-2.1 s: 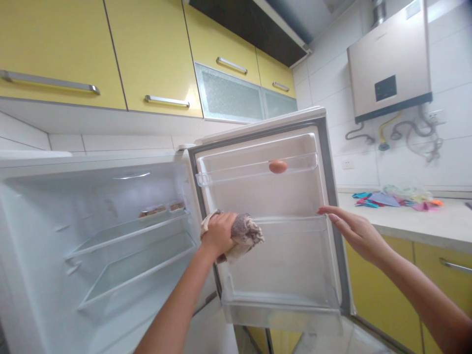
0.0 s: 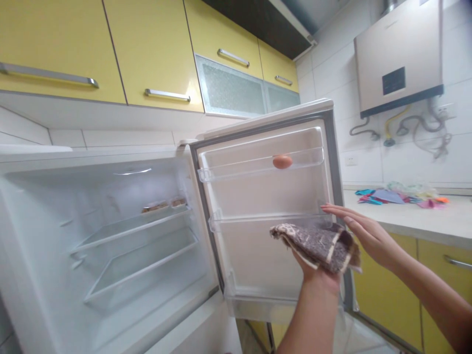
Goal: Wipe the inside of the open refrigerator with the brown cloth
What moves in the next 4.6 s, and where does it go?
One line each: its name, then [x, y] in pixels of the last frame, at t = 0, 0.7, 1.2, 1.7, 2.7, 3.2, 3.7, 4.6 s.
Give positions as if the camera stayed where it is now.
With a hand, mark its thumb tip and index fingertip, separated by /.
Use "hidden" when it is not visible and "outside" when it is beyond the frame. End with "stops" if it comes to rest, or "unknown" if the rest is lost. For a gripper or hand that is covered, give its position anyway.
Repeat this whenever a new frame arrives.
brown patterned cloth: [319, 246] [210, 240] [241, 215] [239, 217] [235, 220] [252, 215] [267, 211] [290, 203]
left hand: [291, 226]/[319, 216] [205, 229]/[204, 229] [243, 216]/[233, 197] [250, 226]/[252, 210] [224, 229]/[224, 224] [221, 231]/[223, 224] [224, 229]/[226, 221] [226, 227]/[229, 216]
right hand: [343, 220]/[324, 212] [340, 224]/[324, 215] [277, 230]/[272, 216] unknown

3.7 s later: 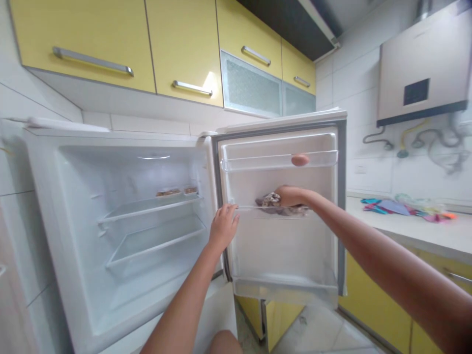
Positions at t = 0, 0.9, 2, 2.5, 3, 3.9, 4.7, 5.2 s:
brown patterned cloth: [279, 205] [301, 199] [256, 195] [289, 194] [308, 189] [258, 186] [303, 185] [255, 190]
right hand: [279, 206]/[279, 206] [304, 202]/[299, 201] [247, 197]/[245, 199] [287, 195]/[282, 189] [305, 182]/[306, 179] [252, 185]/[247, 180] [294, 180]/[311, 177] [257, 183]/[267, 184]

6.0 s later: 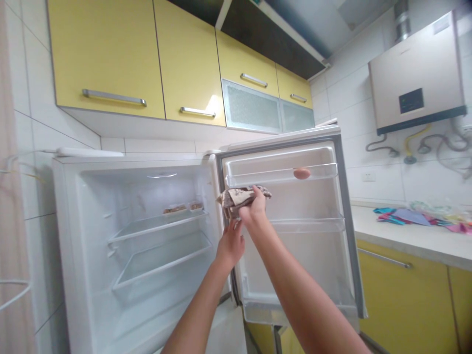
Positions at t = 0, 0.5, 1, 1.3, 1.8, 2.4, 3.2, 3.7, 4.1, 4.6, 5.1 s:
brown patterned cloth: [242, 200] [237, 199] [254, 194] [304, 191] [362, 175] [273, 174] [269, 177] [267, 179] [260, 181] [241, 174] [268, 171]
left hand: [240, 237]/[245, 220] [237, 240]/[244, 222] [236, 239]/[244, 223] [237, 239]/[244, 222] [236, 238]/[243, 222] [235, 240]/[244, 222] [254, 198]/[259, 178] [265, 168]/[268, 166] [261, 190]/[263, 166] [249, 165]/[246, 167] [271, 171]/[270, 173]
right hand: [251, 187]/[248, 187] [234, 187]/[240, 189] [256, 180]/[261, 182] [303, 176]/[307, 179] [351, 175]/[362, 169] [253, 184]/[245, 177] [249, 182]/[252, 173] [252, 187]/[245, 187] [307, 172]/[299, 168] [329, 166]/[321, 163] [329, 167]/[322, 162]

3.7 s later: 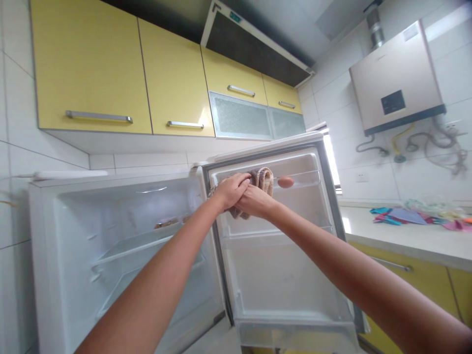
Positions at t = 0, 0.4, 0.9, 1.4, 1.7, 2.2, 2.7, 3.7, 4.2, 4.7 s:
brown patterned cloth: [251, 191] [245, 193] [226, 186] [254, 182] [268, 179] [283, 176] [233, 186] [282, 168] [256, 177] [235, 184]
brown egg: [285, 182] [285, 182] [285, 182] [285, 182] [295, 179] hidden hidden hidden hidden hidden
left hand: [247, 180]/[252, 177] [246, 202]/[247, 177] [233, 177]/[232, 179] [257, 182]/[256, 184] [274, 178]/[275, 180] [290, 174]/[288, 176] [239, 185]/[233, 186] [289, 160]/[293, 163] unknown
right hand: [236, 201]/[230, 200] [287, 183]/[281, 179] [310, 175]/[304, 171] [309, 176]/[303, 171] [311, 177]/[304, 170] [305, 178]/[300, 171] stops

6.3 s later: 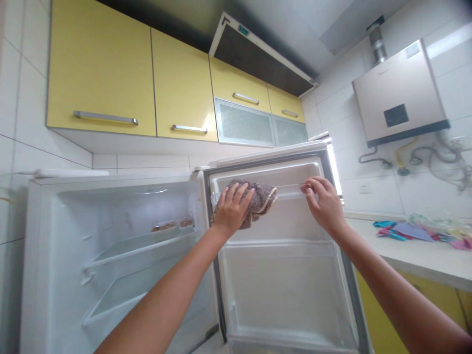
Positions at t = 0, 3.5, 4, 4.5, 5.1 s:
brown patterned cloth: [249, 202] outside outside stops
right hand: [309, 190]/[303, 187] outside outside outside outside

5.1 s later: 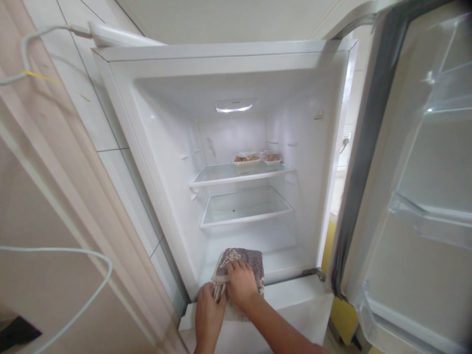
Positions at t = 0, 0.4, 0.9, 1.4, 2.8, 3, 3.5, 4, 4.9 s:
brown patterned cloth: [238, 278] [245, 281] [246, 262] [244, 261] [227, 258] [227, 257] [267, 257] [284, 256] [231, 259]
left hand: [224, 291]/[216, 287] [232, 288]/[230, 286] [236, 260]/[240, 253] [229, 265]/[230, 260] [217, 291]/[213, 270] [216, 292]/[216, 271] [216, 291]/[221, 275] [221, 289]/[223, 272] [223, 289]/[220, 270]
right hand: [229, 280]/[226, 269] [248, 246]/[243, 253] [246, 267]/[233, 255] [242, 280]/[233, 260] [211, 269]/[212, 255] [213, 269]/[214, 256] [260, 260]/[258, 251] [270, 259]/[273, 246] [216, 270]/[217, 256]

